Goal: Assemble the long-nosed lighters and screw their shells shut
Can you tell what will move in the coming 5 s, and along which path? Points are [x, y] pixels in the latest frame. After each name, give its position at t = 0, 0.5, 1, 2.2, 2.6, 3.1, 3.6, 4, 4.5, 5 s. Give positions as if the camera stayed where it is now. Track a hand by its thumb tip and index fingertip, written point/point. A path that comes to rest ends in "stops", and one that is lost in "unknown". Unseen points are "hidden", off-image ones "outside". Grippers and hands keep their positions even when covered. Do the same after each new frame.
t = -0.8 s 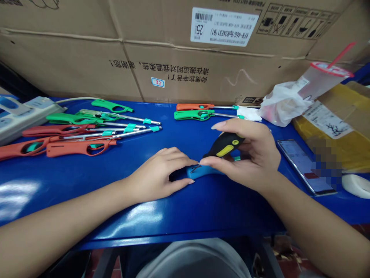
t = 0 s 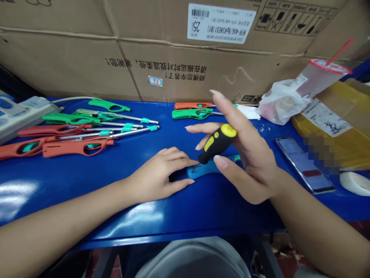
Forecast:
black and yellow screwdriver: [216, 144] [220, 144] [219, 145] [210, 148] [217, 152] [223, 145] [215, 150] [217, 151] [215, 139] [213, 148]
right hand: [210, 161]/[205, 103] [205, 160]/[213, 120] [206, 160]/[204, 115] [214, 157]/[192, 121] [206, 160]/[197, 134] [211, 151]/[208, 107] [206, 161]/[197, 133] [204, 163]/[201, 138] [212, 148]/[202, 112] [205, 159]/[197, 132]

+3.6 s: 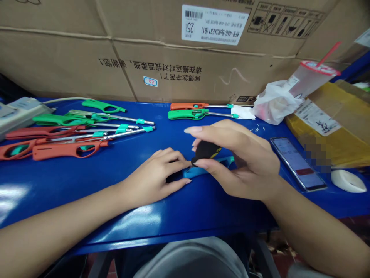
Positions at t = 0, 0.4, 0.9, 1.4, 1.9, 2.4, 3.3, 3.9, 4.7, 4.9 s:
black and yellow screwdriver: [206, 151] [208, 152] [207, 140] [204, 149] [204, 153] [202, 146] [203, 151] [200, 149] [197, 154] [198, 156]
blue long-nosed lighter: [199, 170] [199, 171] [203, 167] [199, 170] [195, 172] [201, 166] [196, 170] [202, 166] [209, 160] [212, 159]
left hand: [188, 179]/[195, 169] [189, 180]/[195, 168] [190, 180]/[196, 166] [191, 179]/[194, 169] [191, 179]/[192, 170] [191, 178]/[193, 168] [190, 178]/[194, 167] [191, 180]/[193, 168] [190, 177]/[189, 174] [189, 177]/[190, 172]
right hand: [198, 162]/[187, 134] [196, 164]/[191, 139] [204, 149]/[193, 113] [197, 160]/[187, 133] [192, 164]/[186, 135] [202, 160]/[185, 122] [198, 162]/[192, 138] [204, 155]/[180, 133] [188, 168]/[177, 141] [194, 167]/[179, 146]

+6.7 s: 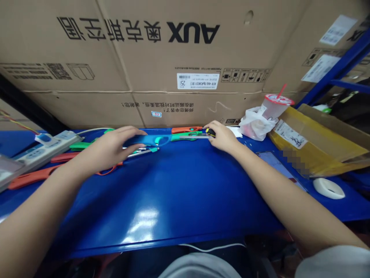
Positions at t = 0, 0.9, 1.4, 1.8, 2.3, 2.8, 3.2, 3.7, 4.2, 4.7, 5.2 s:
black and yellow screwdriver: [210, 133] [197, 146] [223, 135] [215, 138] [220, 135] [217, 138] [216, 138] [222, 139] stops
blue long-nosed lighter: [155, 141] [178, 133] [186, 131] stops
green long-nosed lighter: [187, 136] [182, 157] stops
orange lighter shell half: [186, 129] [178, 147] [185, 147] [183, 146] [183, 142] [182, 142] [183, 141] [185, 175] [189, 179] [191, 188] [186, 173]
lighter mechanism with metal tube: hidden hidden hidden hidden hidden hidden hidden [217, 170] [215, 170] [206, 178] [200, 179]
small teal trigger piece: hidden hidden hidden hidden [192, 146] [192, 146] [192, 146] [192, 146] [187, 144] [203, 170] [200, 167]
right hand: [209, 137]/[202, 131] [201, 151]/[191, 145] [219, 137]/[218, 134] [212, 140]/[206, 138] [217, 137]/[211, 133] [218, 143]/[212, 142] [218, 142]/[215, 143] [233, 167]/[230, 167] [192, 146]/[194, 145] [199, 167]/[204, 172] [202, 156]/[214, 163]

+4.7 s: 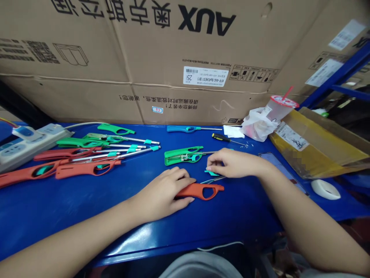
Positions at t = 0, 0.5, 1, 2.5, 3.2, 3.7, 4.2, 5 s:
orange lighter shell half: [199, 191] [195, 176] [191, 171] [191, 168] stops
lighter mechanism with metal tube: [213, 180] [208, 181] [208, 181] [201, 183] [203, 177] [208, 177] [209, 175] [208, 173]
small teal trigger piece: [212, 172] [208, 168] [211, 165] hidden hidden [213, 164] stops
left hand: [190, 198]/[197, 185] [192, 181]/[196, 178] [186, 172]/[190, 168] [190, 188]/[186, 187] [187, 181]/[186, 178] [186, 197]/[183, 186] [185, 202]/[186, 189] [190, 198]/[185, 185]
right hand: [206, 168]/[212, 174] [210, 157]/[222, 165] [213, 166]/[210, 165] [203, 183]/[204, 186] [208, 170]/[209, 172] [231, 180]/[227, 180] [222, 176]/[223, 176] [212, 172]/[214, 174]

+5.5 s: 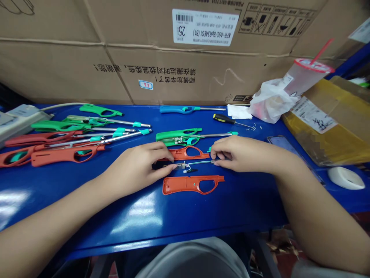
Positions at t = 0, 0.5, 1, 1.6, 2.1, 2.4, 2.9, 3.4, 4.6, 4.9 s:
orange lighter shell half: [184, 153] [184, 149] [181, 153] [177, 148] stops
orange lighter shell half: [193, 185] [193, 185] [193, 185] [193, 185] [188, 183] [184, 180] [191, 181] [192, 192] [191, 155] [190, 177]
small teal trigger piece: [210, 149] [213, 149] [212, 145] [211, 149] [201, 161] [200, 167] [204, 159] [208, 146] stops
left hand: [175, 165]/[174, 164] [173, 158]/[176, 156] [167, 147]/[171, 146] [176, 166]/[178, 159] [179, 190]/[174, 185] [178, 187]/[174, 180] [180, 189]/[182, 186] [177, 197]/[176, 195] [169, 148]/[168, 142] [179, 184]/[179, 168]
right hand: [221, 162]/[219, 164] [214, 146]/[217, 146] [201, 146]/[197, 143] [214, 152]/[213, 148] [205, 163]/[198, 163] [203, 171]/[196, 169] [205, 164]/[202, 159] [209, 149]/[206, 145] [214, 156]/[221, 157] [215, 176]/[222, 176]

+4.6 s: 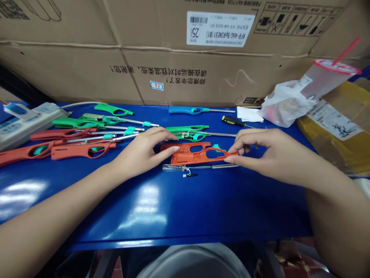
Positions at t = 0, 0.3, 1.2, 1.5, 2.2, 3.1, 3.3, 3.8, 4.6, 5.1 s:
orange lighter shell half: [199, 156] [198, 179] [195, 199] [192, 193] [190, 193] [189, 190] [191, 189] stops
small teal trigger piece: [217, 148] [217, 148] [212, 151] [206, 184] [202, 188] stops
left hand: [178, 149]/[177, 142] [187, 186]/[187, 169] [186, 212]/[177, 192] [180, 200]/[177, 194] [180, 197]/[177, 190] [186, 197]/[181, 188] [183, 195]/[180, 189] [185, 184]/[181, 176] [181, 165]/[178, 165] [182, 168]/[180, 167]
right hand: [225, 159]/[231, 161] [224, 180]/[232, 180] [217, 157]/[222, 160] [218, 185]/[220, 191] [213, 191]/[223, 197] [210, 191]/[217, 193] [212, 189]/[220, 195] [213, 171]/[216, 175] [206, 170]/[202, 166] [206, 164]/[207, 168]

